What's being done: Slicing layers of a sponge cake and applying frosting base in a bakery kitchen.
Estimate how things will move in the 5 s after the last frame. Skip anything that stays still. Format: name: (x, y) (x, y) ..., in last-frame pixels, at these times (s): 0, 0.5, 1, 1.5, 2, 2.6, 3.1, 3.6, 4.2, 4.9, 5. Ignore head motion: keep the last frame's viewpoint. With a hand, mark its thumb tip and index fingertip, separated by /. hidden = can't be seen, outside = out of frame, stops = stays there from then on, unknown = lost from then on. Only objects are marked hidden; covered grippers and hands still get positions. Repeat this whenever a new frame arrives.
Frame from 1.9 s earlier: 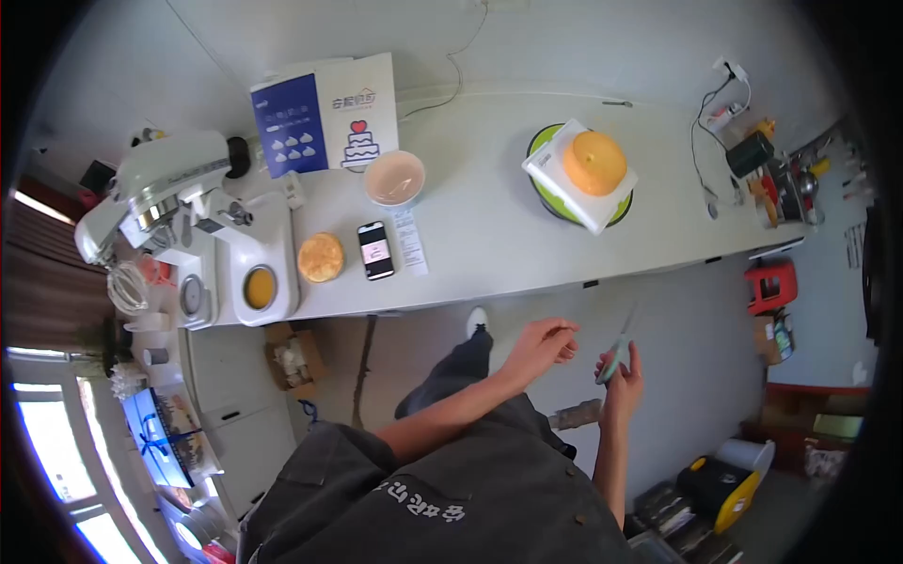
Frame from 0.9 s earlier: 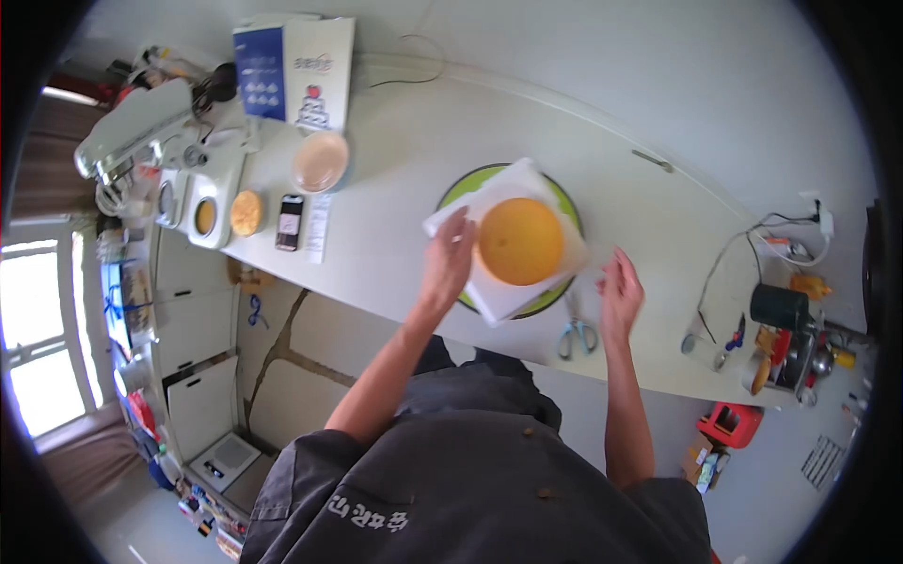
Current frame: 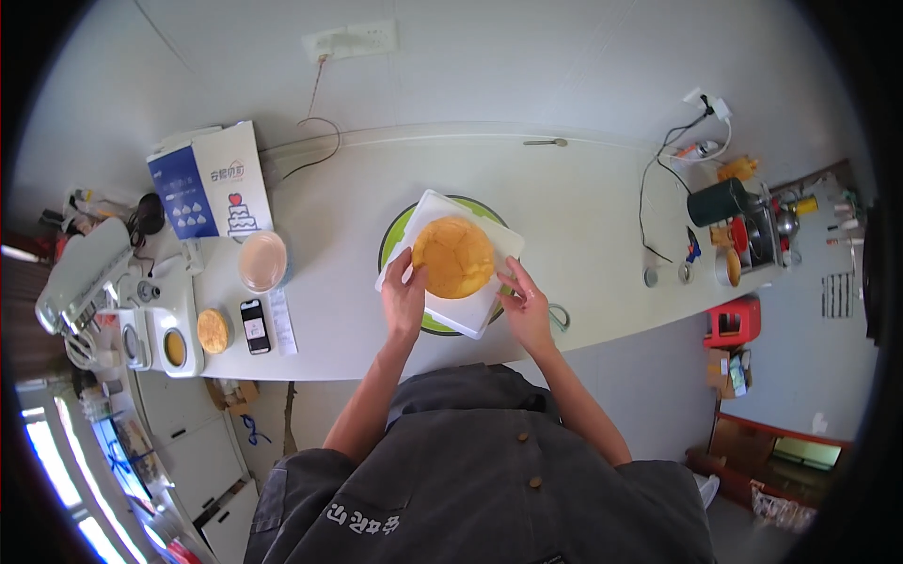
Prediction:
teal-handled scissors: (557, 316) (542, 312) (542, 309) (541, 271) (520, 248) (521, 238) (518, 239) (519, 240) (514, 238) stops
left hand: (421, 270)/(408, 251) (420, 275)/(406, 255) (421, 292)/(402, 271) (474, 267)/(466, 238) (474, 264)/(455, 235) (472, 269)/(461, 239) (474, 267)/(453, 238) (476, 270)/(465, 239) (475, 272)/(467, 245) stops
right hand: (503, 300)/(506, 263) (541, 329)/(543, 317) (534, 326)/(540, 312) (525, 290)/(528, 263) (509, 271)/(499, 246) (509, 262)/(497, 242) (512, 259)/(496, 241) (512, 258)/(497, 241) (507, 248)/(491, 233) stops

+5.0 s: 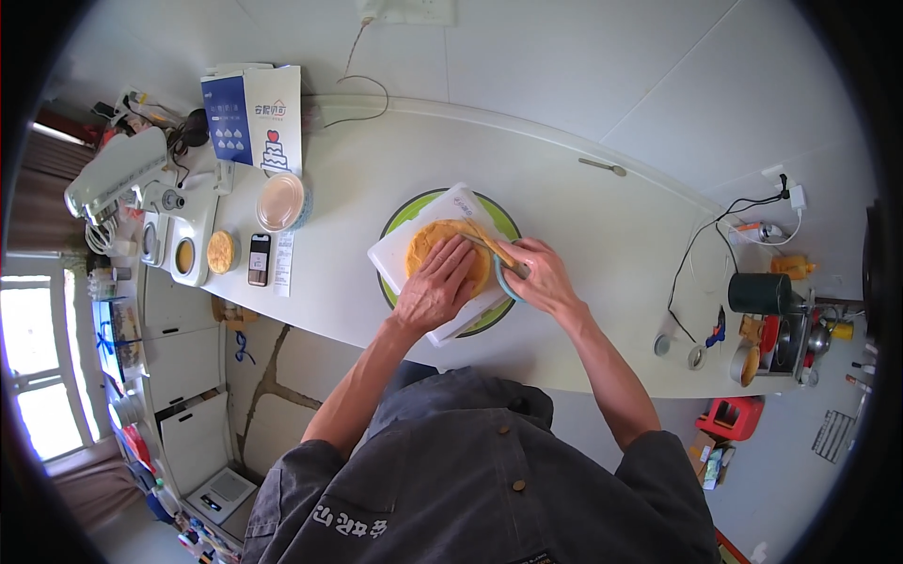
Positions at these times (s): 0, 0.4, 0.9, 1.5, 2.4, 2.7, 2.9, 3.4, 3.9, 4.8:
teal-handled scissors: (501, 262) (506, 259) (502, 256) (515, 248) (516, 245) (527, 249) (511, 250) (469, 265) (570, 348) (580, 361)
short cake trimming strip: (498, 250) (512, 299) (467, 331) (431, 316) (361, 269) (364, 255) (361, 258) (276, 270) (276, 270) (475, 198)
long cake trimming strip: hidden (503, 250) (494, 246) (506, 243) (501, 233) (517, 239) (500, 246) (451, 266) (397, 253) (406, 234)
left hand: (470, 282)/(471, 250) (467, 271)/(458, 240) (470, 273)/(453, 239) (468, 276)/(456, 241) (456, 278)/(456, 249) (398, 293)/(391, 272) (403, 289)/(397, 270) (463, 266)/(472, 260) (400, 266)/(404, 258) (392, 304)/(377, 290)
right hand: (512, 267)/(501, 242) (515, 267)/(504, 243) (515, 259)/(498, 234) (518, 260)/(503, 235) (529, 257)/(508, 233) (548, 259)/(530, 235) (537, 262)/(517, 240) (518, 284)/(496, 256) (568, 357)/(581, 343) (536, 250)/(545, 235)

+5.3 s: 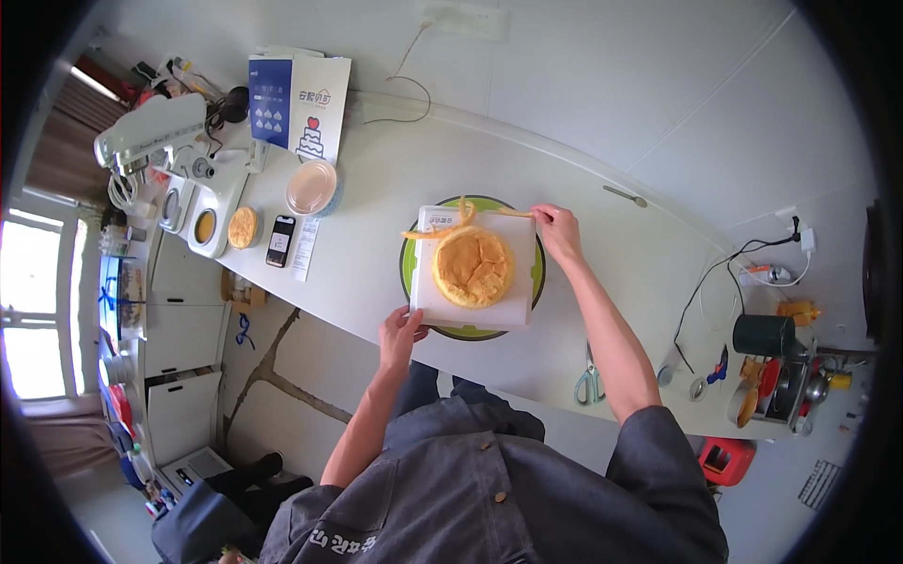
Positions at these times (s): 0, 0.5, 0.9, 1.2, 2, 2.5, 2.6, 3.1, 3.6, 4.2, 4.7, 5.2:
large round sponge cake: (473, 266) (476, 267) (479, 269) (468, 275) (470, 270) (472, 275) (471, 274) (429, 312) (336, 401) (314, 554) outside outside
white square cake board: (473, 268) (472, 267) (474, 269) (467, 271) (469, 268) (473, 273) (472, 274) (430, 305) (330, 400) (321, 553) outside outside
short cake trimming strip: (514, 213) (533, 216) (527, 220) (524, 222) (520, 231) (519, 235) (518, 233) (485, 236) (339, 288) (266, 502) outside outside
long cake trimming strip: (449, 228) (458, 227) (462, 229) (444, 241) (444, 237) (445, 241) (443, 240) (400, 263) (304, 356) (318, 543) outside outside
left hand: (419, 311)/(416, 307) (417, 302)/(417, 303) (420, 306)/(417, 310) (413, 320)/(412, 325) (419, 317)/(419, 311) (419, 321)/(420, 313) (420, 323)/(421, 313) (394, 360)/(393, 347) (356, 431)/(350, 417) (385, 535)/(381, 531) outside outside
right hand: (533, 212)/(533, 210) (556, 249)/(554, 239) (563, 232)/(567, 221) (533, 234)/(539, 220) (545, 222)/(543, 214) (544, 285)/(540, 280) (545, 290)/(542, 287) (496, 287)/(490, 277) (343, 286)/(338, 261) (271, 496)/(245, 487) outside outside

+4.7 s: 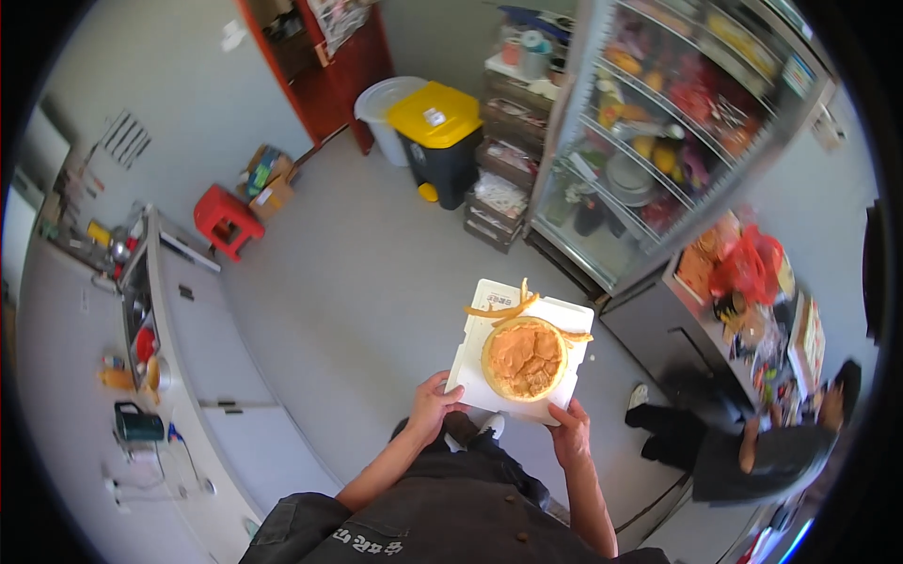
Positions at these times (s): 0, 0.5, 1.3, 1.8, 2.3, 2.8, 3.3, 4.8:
large round sponge cake: (523, 358) (429, 248) (449, 172) (458, 170) (439, 159) (431, 164) (423, 159) (420, 109)
white square cake board: (519, 352) (421, 251) (447, 165) (460, 164) (443, 154) (435, 158) (426, 155) (420, 119)
short cake trimming strip: (577, 337) (464, 222) (487, 154) (496, 165) (475, 155) (469, 158) (460, 151) hidden
long cake trimming strip: (508, 310) (403, 219) (443, 147) (474, 153) (453, 143) (443, 146) (429, 141) hidden
small white paper slip: (435, 117) (435, 117) (435, 117) (439, 129) (397, 155) (415, 144) hidden hidden
left hand: (462, 388)/(462, 374) (376, 285)/(380, 283) (392, 148)/(395, 144) (439, 146)/(444, 145) (398, 161)/(402, 162) (412, 145)/(420, 142) (414, 134)/(417, 130) (422, 113)/(428, 106)
right hand: (552, 408)/(557, 389) (460, 288)/(461, 274) (457, 186)/(468, 184) (439, 171)/(461, 184) (426, 161)/(444, 170) (420, 169)/(438, 175) (421, 165)/(435, 171) (426, 129)/(431, 132)

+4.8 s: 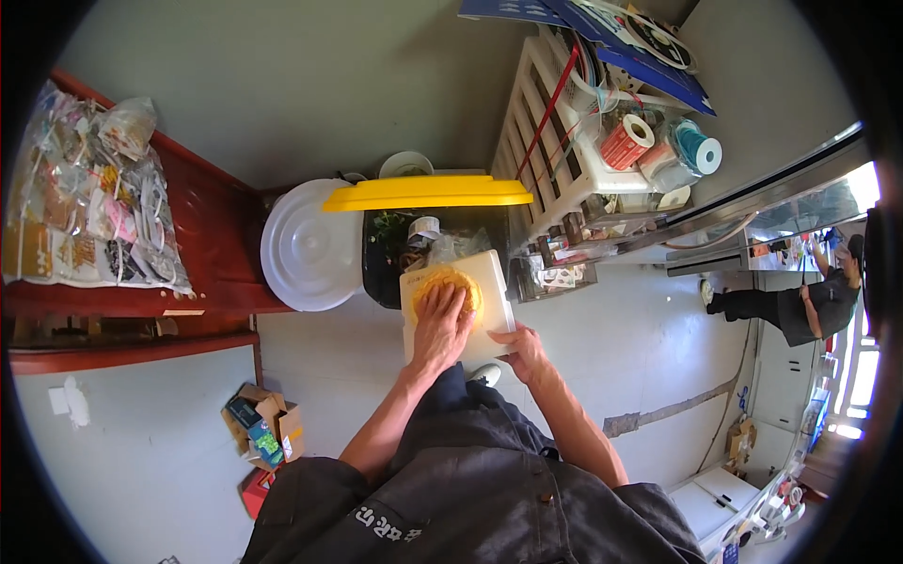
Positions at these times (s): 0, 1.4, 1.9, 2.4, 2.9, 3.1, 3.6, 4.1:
large round sponge cake: (447, 298) (450, 410) (643, 379) (669, 410) (677, 410) (666, 408) (692, 490) (678, 548)
white square cake board: (456, 309) (458, 396) (630, 380) (670, 398) (684, 400) (670, 406) (692, 491) (680, 545)
left hand: (472, 313)/(461, 288) (431, 460)/(433, 434) (485, 381)/(483, 367) (572, 359)/(572, 356) (700, 367)/(712, 354) (737, 368)/(743, 360) (734, 446)/(725, 444) (706, 522)/(706, 518)
right hand: (493, 329)/(491, 318) (548, 426)/(528, 400) (652, 447)/(651, 418) (647, 459)/(657, 442) (653, 441)/(659, 434) (650, 443)/(657, 439) (667, 502)/(669, 501) (664, 550)/(661, 549)

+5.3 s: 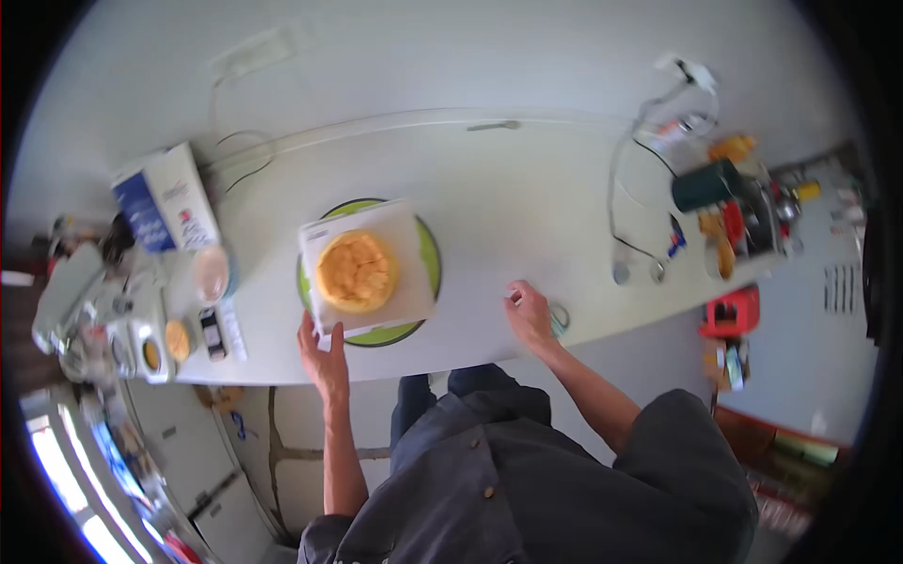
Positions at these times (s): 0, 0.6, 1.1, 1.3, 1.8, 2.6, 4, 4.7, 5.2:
teal-handled scissors: (557, 317) (564, 288) (572, 284) (572, 284) (572, 284) (572, 284) hidden hidden hidden
large round sponge cake: (356, 271) (356, 269) (371, 261) (380, 248) (382, 229) (335, 213) hidden hidden hidden
white square cake board: (367, 269) (366, 268) (366, 269) (372, 262) (375, 248) (346, 224) hidden hidden hidden
green cake turntable: (368, 272) (368, 272) (368, 272) (374, 265) (381, 250) (356, 226) hidden hidden hidden
left hand: (341, 328)/(307, 311) (369, 307)/(310, 280) (374, 295)/(317, 273) (370, 299)/(315, 279) (379, 425)/(360, 415) (369, 417)/(363, 406) (688, 334)/(683, 336) (836, 228)/(833, 224) (856, 188)/(855, 184)
right hand: (504, 306)/(506, 289) (564, 315)/(574, 300) (494, 257)/(491, 235) (417, 250)/(409, 227) (373, 278)/(358, 259) (560, 480)/(558, 478) (662, 433)/(661, 429) (715, 400)/(710, 398) (720, 364)/(716, 363)

